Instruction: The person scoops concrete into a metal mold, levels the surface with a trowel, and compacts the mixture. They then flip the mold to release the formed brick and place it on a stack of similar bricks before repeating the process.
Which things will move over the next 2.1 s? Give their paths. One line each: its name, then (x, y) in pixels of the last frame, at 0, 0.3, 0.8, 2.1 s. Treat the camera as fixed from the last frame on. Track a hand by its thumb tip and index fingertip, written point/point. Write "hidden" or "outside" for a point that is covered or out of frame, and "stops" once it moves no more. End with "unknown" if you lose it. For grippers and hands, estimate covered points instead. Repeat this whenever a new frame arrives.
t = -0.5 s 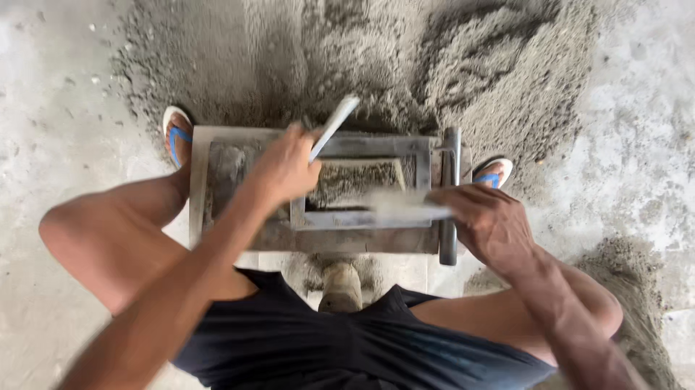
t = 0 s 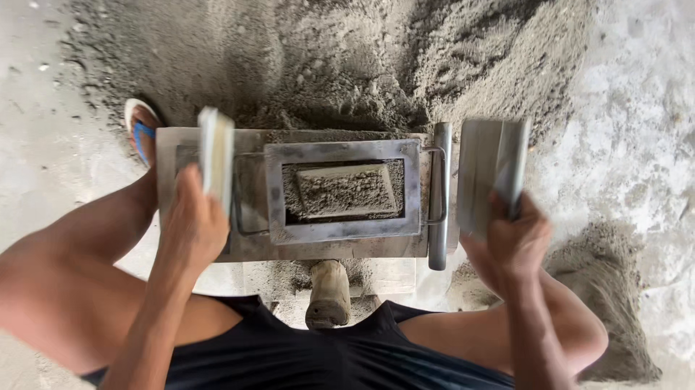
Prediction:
flat rectangular scraper plate: (216, 160) (231, 128) (335, 65) (335, 65)
flat rectangular scraper plate: (492, 173) (457, 144) (410, 55) hidden
left hand: (220, 204)/(206, 179) (224, 148)/(219, 140) (313, 66)/(303, 79) (191, 311)/(161, 307)
right hand: (487, 203)/(491, 227) (450, 170)/(453, 185) (425, 88)/(436, 68) (124, 314)/(112, 314)

